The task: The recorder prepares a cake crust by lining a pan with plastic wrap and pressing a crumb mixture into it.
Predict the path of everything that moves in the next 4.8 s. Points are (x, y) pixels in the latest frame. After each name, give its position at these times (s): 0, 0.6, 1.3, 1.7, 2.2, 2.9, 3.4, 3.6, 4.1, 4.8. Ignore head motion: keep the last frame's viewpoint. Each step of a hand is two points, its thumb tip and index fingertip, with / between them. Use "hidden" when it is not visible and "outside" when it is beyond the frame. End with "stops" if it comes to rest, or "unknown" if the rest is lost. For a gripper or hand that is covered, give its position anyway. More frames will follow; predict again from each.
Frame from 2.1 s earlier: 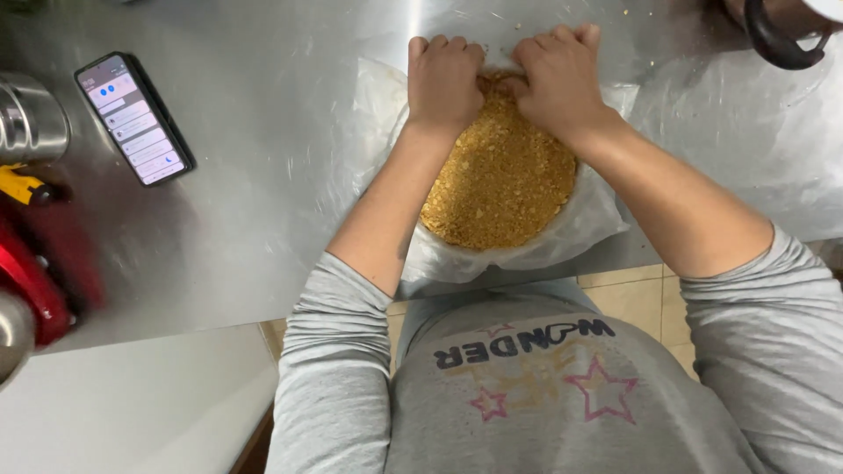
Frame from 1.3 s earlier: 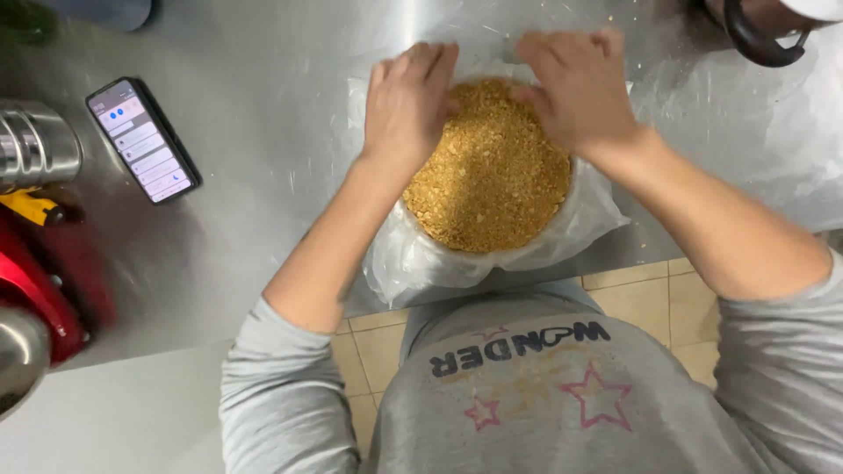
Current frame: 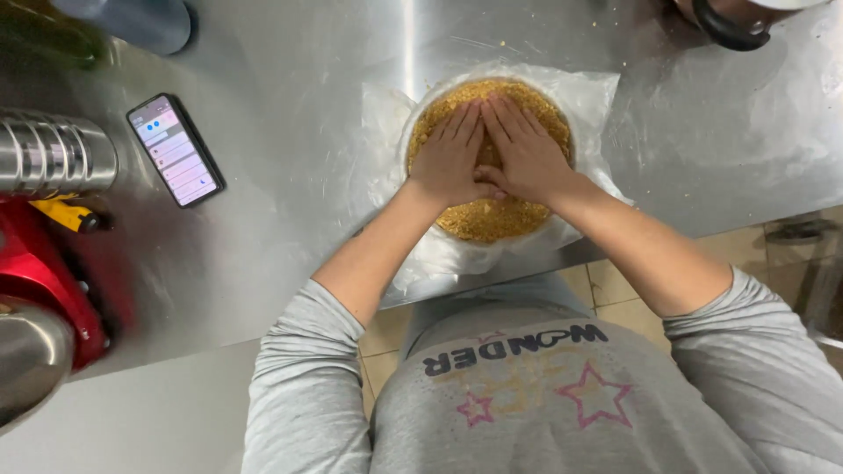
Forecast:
round plastic-lined pan with crumb crust: (489, 159) (489, 159) (489, 159) (489, 159) (500, 162) (485, 183) (505, 173) (514, 157) (525, 148) (527, 147)
left hand: (501, 205)/(481, 123) (497, 204)/(475, 123) (499, 208)/(478, 132) (495, 200)/(468, 123) (458, 144)/(457, 149) (427, 195)/(418, 197) (440, 219)/(444, 197) (473, 233)/(471, 203) (481, 242)/(479, 227) (477, 237)/(478, 218)
right hand: (473, 175)/(481, 112) (467, 177)/(479, 109) (473, 172)/(489, 108) (467, 171)/(479, 109) (468, 182)/(467, 133) (463, 196)/(464, 190) (482, 210)/(479, 203) (496, 220)/(496, 206) (499, 243)/(506, 233) (494, 240)/(497, 227)

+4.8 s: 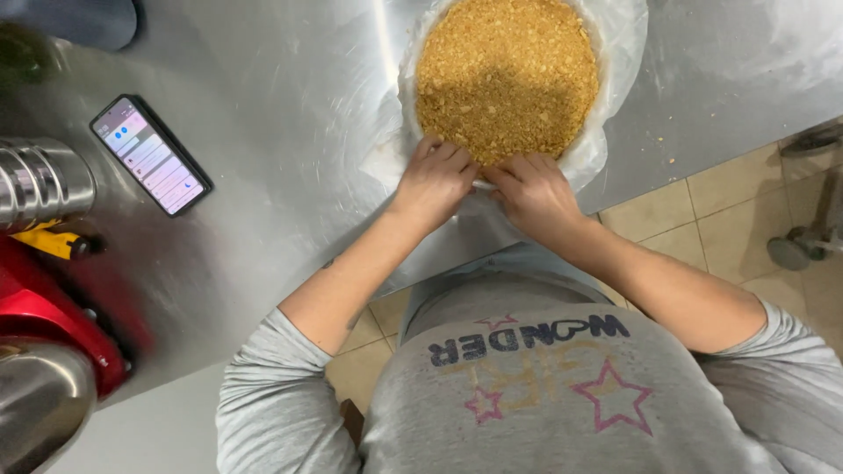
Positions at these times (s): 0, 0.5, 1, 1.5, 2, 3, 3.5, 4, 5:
round plastic-lined pan with crumb crust: (507, 82) (500, 85) (497, 81) (494, 81) (496, 79) (491, 87) (492, 96) (496, 95) (503, 97)
left hand: (472, 192)/(471, 171) (474, 196)/(470, 170) (475, 146)/(472, 153) (474, 143)/(475, 157) (457, 138)/(463, 146) (453, 147)/(441, 135) (519, 195)/(518, 183) (507, 203)/(507, 194) (491, 208)/(490, 176)
right hand: (490, 193)/(492, 178) (499, 191)/(510, 172) (511, 164)/(521, 155) (509, 167)/(511, 153) (497, 159)/(502, 145) (510, 157)/(527, 141) (540, 193)/(546, 165) (518, 190)/(529, 174) (526, 204)/(530, 167)

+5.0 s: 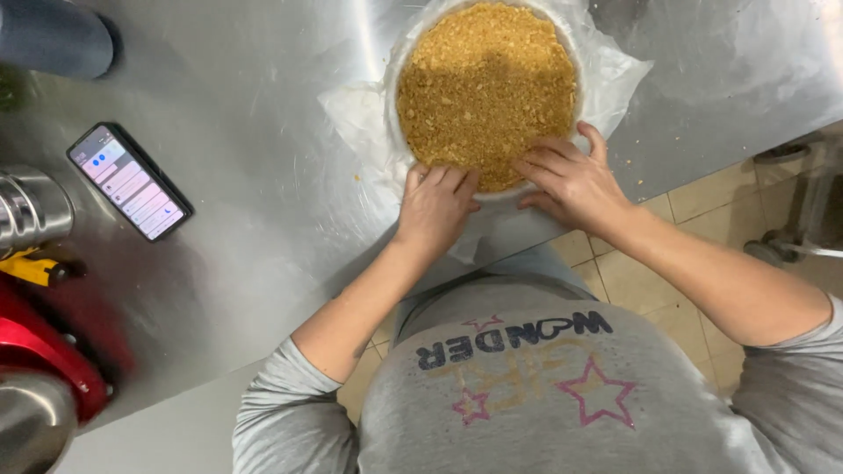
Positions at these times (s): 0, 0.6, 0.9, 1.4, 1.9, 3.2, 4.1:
left hand: (480, 208)/(478, 176) (496, 202)/(498, 191) (485, 205)/(487, 187) (507, 195)/(506, 191) (502, 200)/(498, 187) (465, 197)/(469, 187) (487, 203)/(490, 195)
right hand: (514, 203)/(516, 167) (511, 190)/(515, 181) (524, 200)/(526, 169) (523, 185)/(522, 183) (556, 177)/(536, 157) (537, 187)/(539, 150) (508, 197)/(515, 184)

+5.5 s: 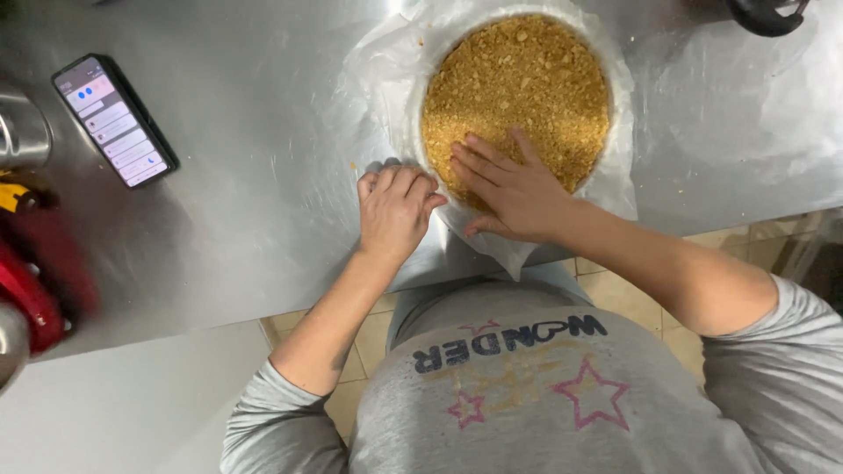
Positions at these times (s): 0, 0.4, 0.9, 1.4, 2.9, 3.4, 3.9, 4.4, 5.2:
left hand: (448, 201)/(433, 191) (447, 201)/(430, 190) (430, 188)/(418, 178) (423, 188)/(414, 176) (461, 44)/(462, 32) (456, 49)/(460, 40) (450, 53)/(454, 47) (450, 53)/(458, 49) (454, 117)/(485, 82)
right hand: (465, 239)/(453, 168) (469, 207)/(452, 130) (474, 146)/(472, 72) (486, 120)/(500, 41) (509, 27)/(507, 4) (493, 23)/(495, 7) (495, 33)/(487, 1) (485, 27)/(493, 11) (543, 71)/(514, 69)

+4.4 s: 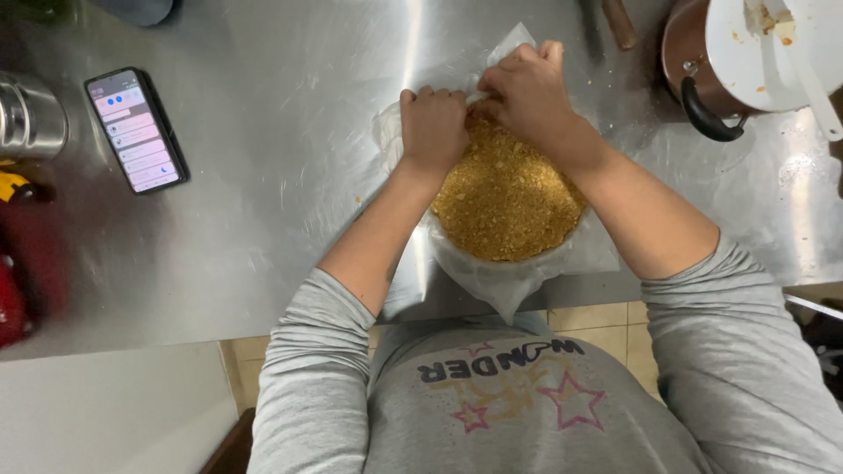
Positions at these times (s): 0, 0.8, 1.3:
left hand: (450, 119)/(456, 117) (448, 169)/(477, 145) (545, 208)/(548, 147)
right hand: (481, 103)/(488, 93) (526, 142)/(503, 137) (577, 130)/(601, 89)

